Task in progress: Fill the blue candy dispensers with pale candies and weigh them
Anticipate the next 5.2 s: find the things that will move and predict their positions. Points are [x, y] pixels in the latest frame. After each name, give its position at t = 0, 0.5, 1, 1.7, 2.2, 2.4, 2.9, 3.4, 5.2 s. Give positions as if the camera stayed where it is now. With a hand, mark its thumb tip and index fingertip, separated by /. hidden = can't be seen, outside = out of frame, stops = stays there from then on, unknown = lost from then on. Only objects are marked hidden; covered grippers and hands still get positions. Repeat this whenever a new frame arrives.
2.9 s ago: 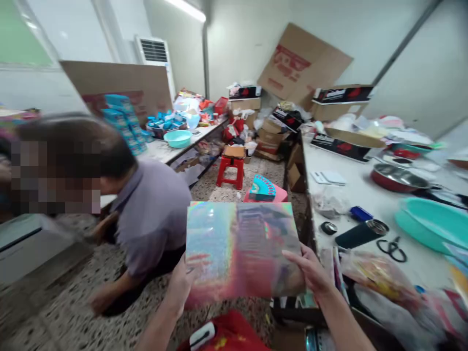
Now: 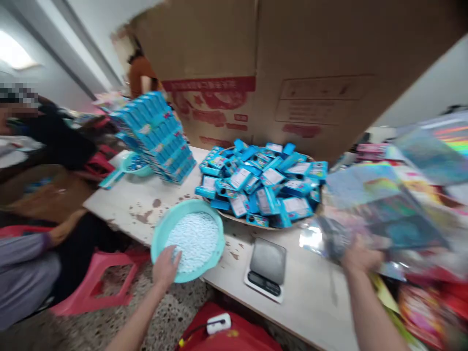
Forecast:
stack of holographic foil sheets: hidden [373, 216] [367, 218] [358, 221] stops
teal basin of pale candies: [188, 241] [188, 239] [185, 239] [173, 243] [170, 240] [175, 239] stops
blue candy dispenser: hidden hidden hidden [255, 202] [211, 242] [220, 261] [208, 244] [184, 233] [178, 228]
left hand: [178, 253]/[176, 248] [198, 251]/[191, 235] [208, 234]/[206, 226] [194, 235]/[195, 233] [180, 224]/[181, 226] [179, 224]/[180, 226] [180, 222]/[180, 224] [166, 207]/[168, 214] [163, 208]/[167, 218]

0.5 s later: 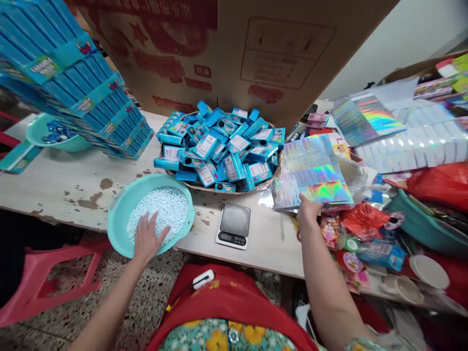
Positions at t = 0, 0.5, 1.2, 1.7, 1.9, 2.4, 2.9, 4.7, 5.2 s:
stack of holographic foil sheets: [313, 173] [310, 174] [305, 177] stops
teal basin of pale candies: [151, 216] [150, 217] [134, 223] [129, 221] [136, 219] stops
blue candy dispenser: hidden hidden [223, 168] [179, 214] [191, 230] [176, 217] [147, 211] [137, 207] [150, 205]
left hand: [167, 226]/[157, 212] [177, 208]/[174, 200] [161, 211]/[162, 209] [141, 203]/[142, 205] [140, 203]/[142, 205] [141, 200]/[141, 203] [115, 185]/[120, 193] [107, 187]/[117, 197] [158, 249]/[167, 229]

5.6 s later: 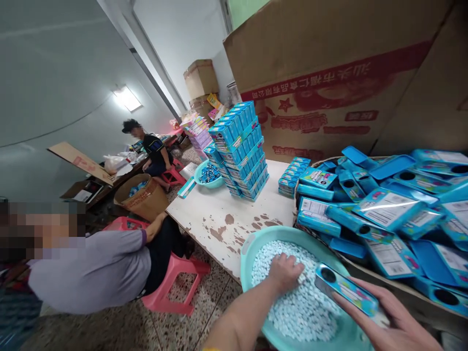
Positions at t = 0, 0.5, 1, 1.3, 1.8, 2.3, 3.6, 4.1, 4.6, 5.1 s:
blue candy dispenser: [347, 292] [324, 290] [310, 281] [308, 266] [304, 257] [304, 266] outside outside stops
blue candy dispenser: hidden hidden hidden hidden [319, 217] [319, 217] [319, 217] [313, 254] [329, 312] [348, 308]
left hand: [304, 278]/[302, 269] [285, 255]/[280, 252] [287, 238]/[284, 240] [294, 229]/[287, 229] [295, 225]/[292, 229] [294, 234]/[298, 237] [326, 235]/[324, 213] [315, 266]/[309, 250] [289, 273]/[277, 253] [313, 281]/[306, 277]
right hand: [342, 293]/[351, 280] [318, 298]/[324, 283] [297, 279]/[304, 269] [305, 270]/[309, 260] [304, 267]/[307, 257] [304, 275]/[309, 263] outside [382, 341]/[409, 318] [326, 318]/[333, 288] [348, 317]/[357, 303]

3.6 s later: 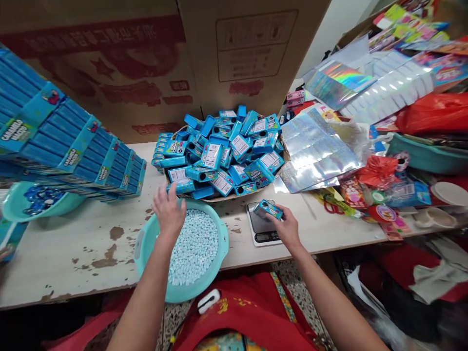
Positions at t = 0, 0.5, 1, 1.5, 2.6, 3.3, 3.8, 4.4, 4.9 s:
blue candy dispenser: [181, 186] [182, 221] [201, 253] [209, 240] [190, 243] [186, 245] [185, 245] [193, 236] [189, 242]
left hand: [184, 200]/[175, 184] [178, 233]/[174, 222] [181, 246]/[169, 237] [195, 237]/[193, 237] [156, 225]/[159, 230] [151, 226]/[159, 230] [153, 229]/[161, 227] [210, 243]/[208, 237] [161, 233]/[164, 237]
right hand: [268, 214]/[274, 205] [217, 248]/[225, 222] [193, 264]/[197, 236] [204, 250]/[209, 234] [182, 253]/[181, 237] [178, 251]/[177, 238] [177, 254]/[178, 240] [191, 244]/[194, 229] [188, 248]/[188, 237]

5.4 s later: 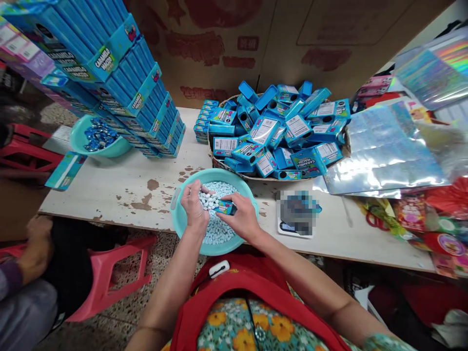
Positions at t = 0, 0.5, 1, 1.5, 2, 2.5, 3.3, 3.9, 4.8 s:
blue candy dispenser: [303, 206] [303, 206] [303, 206] [303, 206] [303, 206] [283, 192] [242, 198] [233, 213] [332, 228]
blue candy dispenser: [224, 208] [227, 204] [229, 202] [232, 203] [350, 227] [316, 200] [304, 201] [304, 201] [313, 199]
left hand: [200, 180]/[201, 188] [204, 176]/[206, 185] [208, 175]/[212, 186] [210, 180]/[212, 190] [260, 202]/[261, 190] [291, 197]/[291, 187] [213, 189]/[218, 192] [217, 196]/[218, 201] [316, 202]/[327, 194]
right hand: [219, 210]/[221, 200] [223, 207]/[223, 197] [223, 208]/[224, 197] [234, 210]/[235, 199] [358, 233]/[359, 221] [326, 203]/[330, 197] [239, 207]/[240, 195] [249, 222]/[253, 207] [338, 233]/[344, 226]

